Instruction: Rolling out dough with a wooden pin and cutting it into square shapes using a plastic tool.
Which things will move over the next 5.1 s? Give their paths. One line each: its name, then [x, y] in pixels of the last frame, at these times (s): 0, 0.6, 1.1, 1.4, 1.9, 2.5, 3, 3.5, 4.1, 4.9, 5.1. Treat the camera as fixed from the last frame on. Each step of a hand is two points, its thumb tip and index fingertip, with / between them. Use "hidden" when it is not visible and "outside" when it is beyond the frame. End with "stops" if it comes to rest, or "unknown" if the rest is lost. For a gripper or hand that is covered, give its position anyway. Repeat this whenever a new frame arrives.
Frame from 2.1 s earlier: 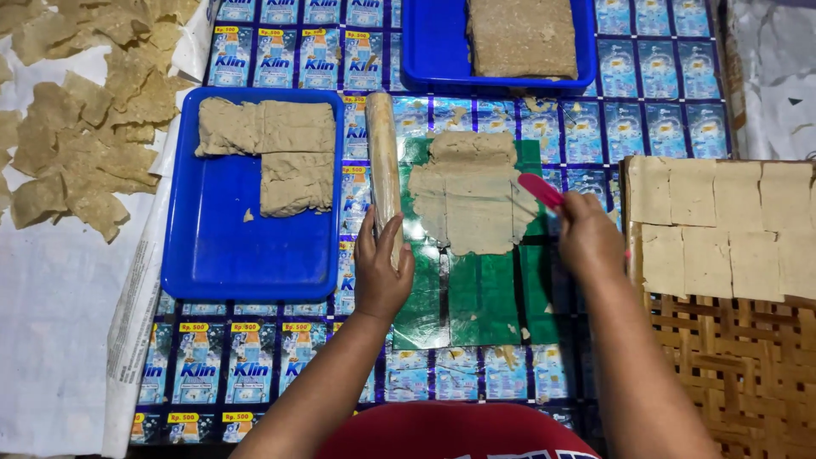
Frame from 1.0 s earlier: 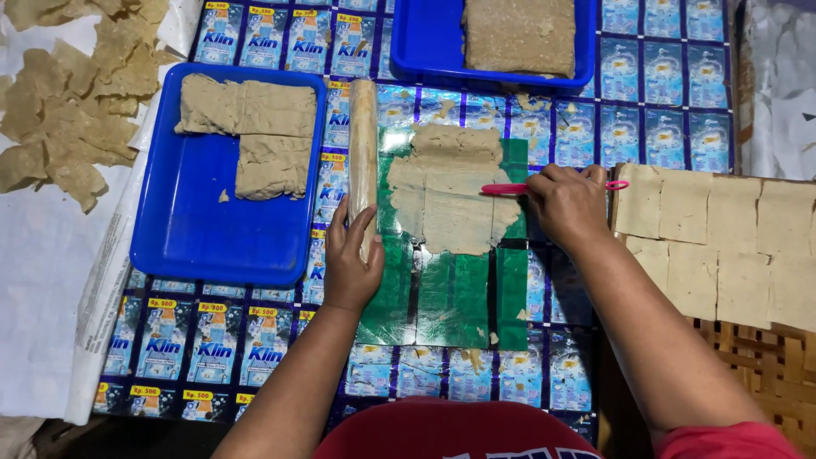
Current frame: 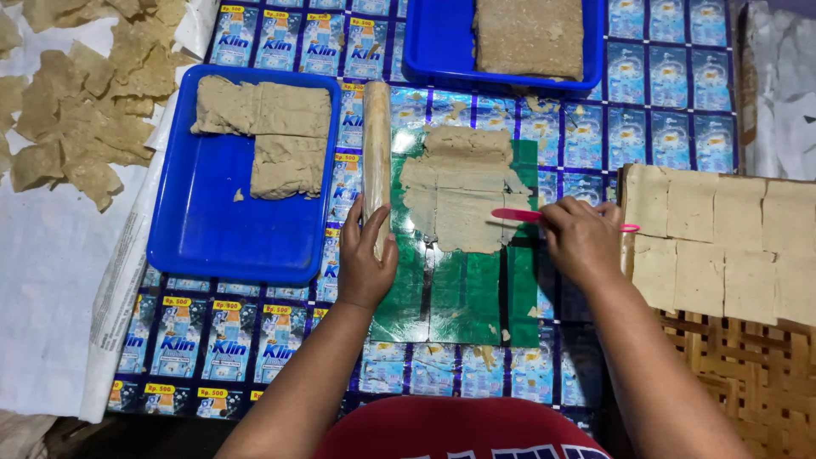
wooden rolling pin: [376, 163] [377, 166] [376, 168] [374, 172] [376, 171] [374, 174] [375, 173] [377, 172] [388, 181] stops
pink plastic spatula: [548, 219] [549, 238] [490, 239] [512, 255] [495, 276] [521, 255] [524, 225] [548, 266] [532, 232] [601, 277] [601, 277]
square piece of dough: hidden hidden hidden hidden hidden [470, 214] [470, 214] [470, 214] [472, 201] [473, 230] [529, 258]
left hand: [390, 238]/[386, 206] [389, 241]/[387, 209] [390, 241]/[386, 210] [389, 243]/[385, 211] [390, 242]/[385, 212] [391, 241]/[384, 212] [391, 240]/[384, 211] [395, 238]/[386, 207] [490, 226]/[484, 185] [451, 206]/[472, 199] [515, 233]/[533, 229]
right hand: [543, 225]/[542, 217] [543, 242]/[541, 237] [479, 243]/[484, 239] [510, 256]/[517, 261] [489, 284]/[496, 287] [515, 260]/[526, 265] [522, 233]/[532, 233] [546, 269]/[545, 247] [525, 230]/[522, 226] [549, 235]/[511, 225] [598, 262]/[558, 248]

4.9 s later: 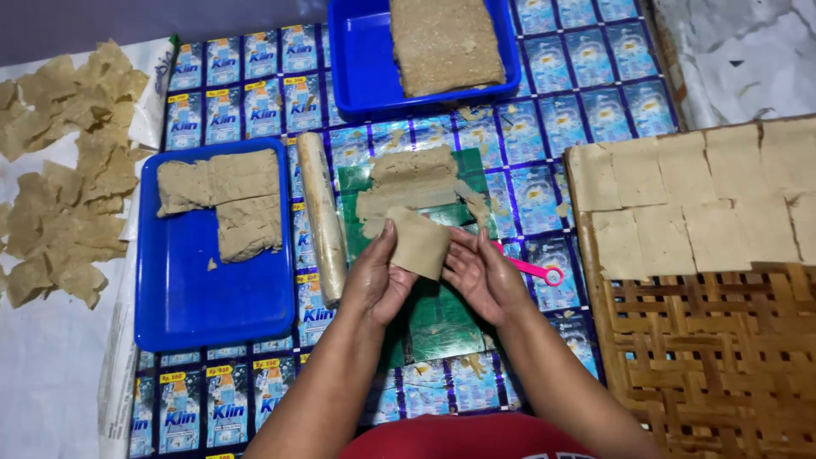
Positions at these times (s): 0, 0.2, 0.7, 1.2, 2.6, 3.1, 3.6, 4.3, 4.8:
pink plastic spatula: [520, 265] [520, 265] [520, 265] [520, 265] [542, 261] [509, 270] [448, 278] [444, 267] [423, 208]
square piece of dough: [418, 242] [476, 257] [797, 278] outside hidden hidden hidden hidden hidden
left hand: [383, 224]/[405, 213] [449, 236]/[469, 229] [639, 300]/[617, 241] [640, 314]/[622, 253] [549, 301]/[544, 262] [425, 296]/[386, 261] [424, 300]/[380, 263] [404, 296]/[376, 261] [401, 288]/[381, 248]
right hand: [483, 231]/[449, 230] [534, 246]/[497, 241] outside outside [567, 253]/[577, 244] [524, 279]/[497, 262] [451, 281]/[438, 267] [465, 275]/[460, 263] [432, 224]/[440, 214]

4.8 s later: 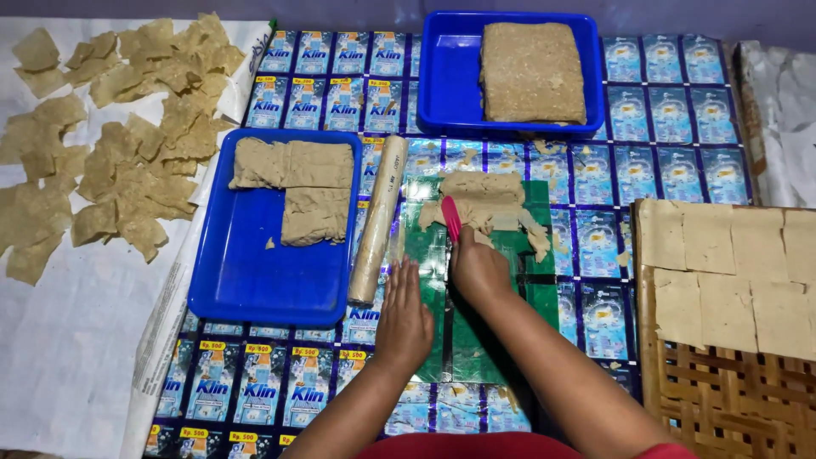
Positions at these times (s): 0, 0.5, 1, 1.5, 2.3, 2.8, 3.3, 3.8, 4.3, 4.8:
pink plastic spatula: [455, 229] [525, 262] [520, 219] [533, 201] [584, 199] [595, 219] stops
thin sheet of tan dough: [485, 203] [485, 203] [490, 191] [497, 189] [489, 190] [483, 206] [482, 209] [483, 196] [468, 190] [471, 195]
left hand: [421, 303]/[408, 261] [440, 233]/[432, 208] [457, 210]/[459, 199] [472, 184]/[476, 152] [483, 222]/[469, 156] [478, 221]/[482, 175] [471, 222]/[477, 190] [455, 208]/[478, 181] [446, 208]/[462, 173] [462, 225]/[461, 178]
right hand: [461, 246]/[470, 238] [520, 267]/[526, 270] [511, 244]/[519, 240] [525, 214]/[535, 202] [562, 212]/[572, 191] [492, 228]/[503, 204] [491, 223]/[487, 192] [489, 225]/[486, 190] [470, 212]/[466, 172] [463, 233]/[471, 174]

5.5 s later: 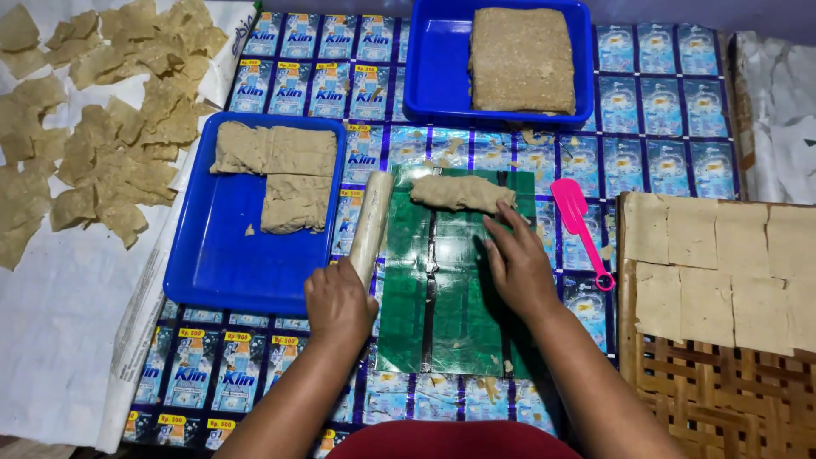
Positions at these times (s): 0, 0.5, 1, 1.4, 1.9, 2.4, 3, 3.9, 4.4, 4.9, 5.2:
wooden rolling pin: [366, 242] [450, 253] [464, 182] [457, 173] [453, 184] [452, 196] [447, 209] [445, 205] [445, 232] [448, 187] [443, 201]
left hand: [358, 292]/[343, 258] [415, 279]/[416, 239] [435, 185]/[419, 172] [411, 168]/[406, 168] [404, 172]/[400, 168] [404, 183]/[398, 146] [409, 212]/[403, 185] [406, 196]/[404, 170] [407, 236]/[404, 205] [404, 155]/[396, 114] [403, 187]/[401, 148]
right hand: [489, 248]/[487, 221] [493, 231]/[506, 239] [511, 168]/[516, 176] [505, 166]/[509, 175] [504, 172]/[504, 165] [502, 182]/[505, 142] [489, 212]/[509, 174] [486, 192]/[500, 160] [479, 238]/[503, 196] [481, 148]/[500, 107] [477, 181]/[490, 140]

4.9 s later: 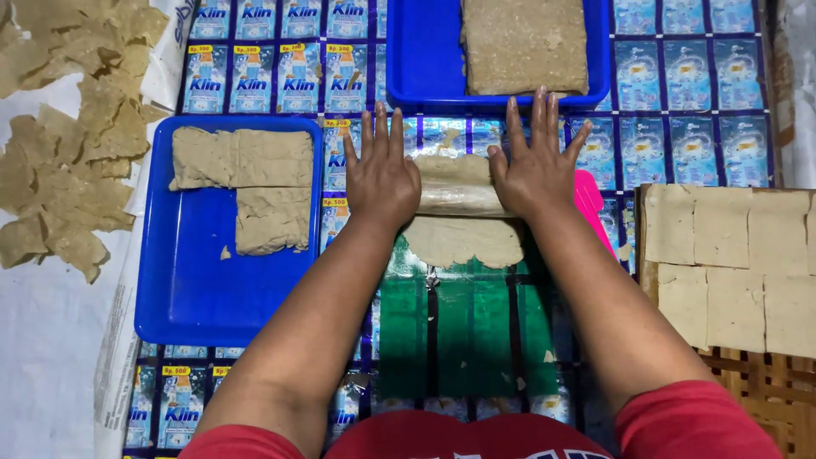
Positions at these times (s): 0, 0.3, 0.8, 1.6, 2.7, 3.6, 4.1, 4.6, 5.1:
wooden rolling pin: [458, 199] [453, 216] [455, 271] [458, 213] [468, 309] [443, 343] [459, 352] stops
pink plastic spatula: [595, 221] [595, 221] [595, 221] [595, 221] [580, 239] [406, 192] [405, 275] [584, 268] [600, 272]
left hand: [405, 161]/[393, 113] [406, 198]/[401, 154] [410, 275]/[411, 242] [416, 186]/[408, 148] [412, 316]/[415, 282] [403, 335]/[403, 317] [395, 257]/[378, 225] [394, 207]/[385, 197] [461, 257]/[462, 238]
right hand: [492, 150]/[513, 100] [489, 187]/[502, 139] [490, 266]/[511, 222] [495, 174]/[512, 132] [580, 236]/[596, 212] [424, 206]/[434, 190] [432, 290]/[439, 272] [580, 266]/[589, 263] [544, 291]/[557, 268]

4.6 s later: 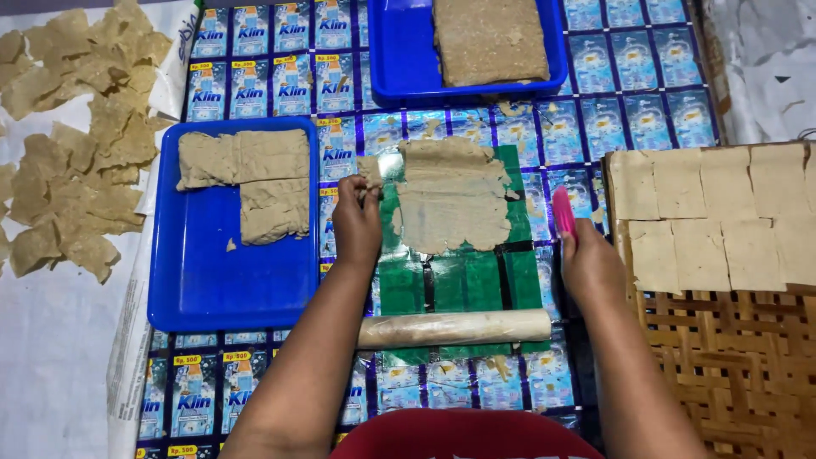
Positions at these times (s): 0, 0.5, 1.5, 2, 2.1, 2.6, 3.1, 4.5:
wooden rolling pin: [454, 329] [454, 329] [455, 219] [462, 259] [462, 255] [456, 189] [462, 237] [454, 222]
pink plastic spatula: [566, 227] [577, 221] [584, 238] stops
left hand: [380, 191]/[371, 183] [449, 234]/[448, 216] [416, 188]/[410, 155] [417, 269]/[406, 230] [415, 263]/[405, 225] [401, 158]/[385, 118] [414, 241]/[399, 203] [408, 243]/[403, 209]
right hand: [562, 234]/[570, 230] [531, 258]/[541, 234] [482, 202]/[483, 170] [492, 268]/[512, 220] [496, 261]/[525, 214] [496, 153]/[506, 118] [496, 238]/[521, 196] [490, 223]/[503, 182]

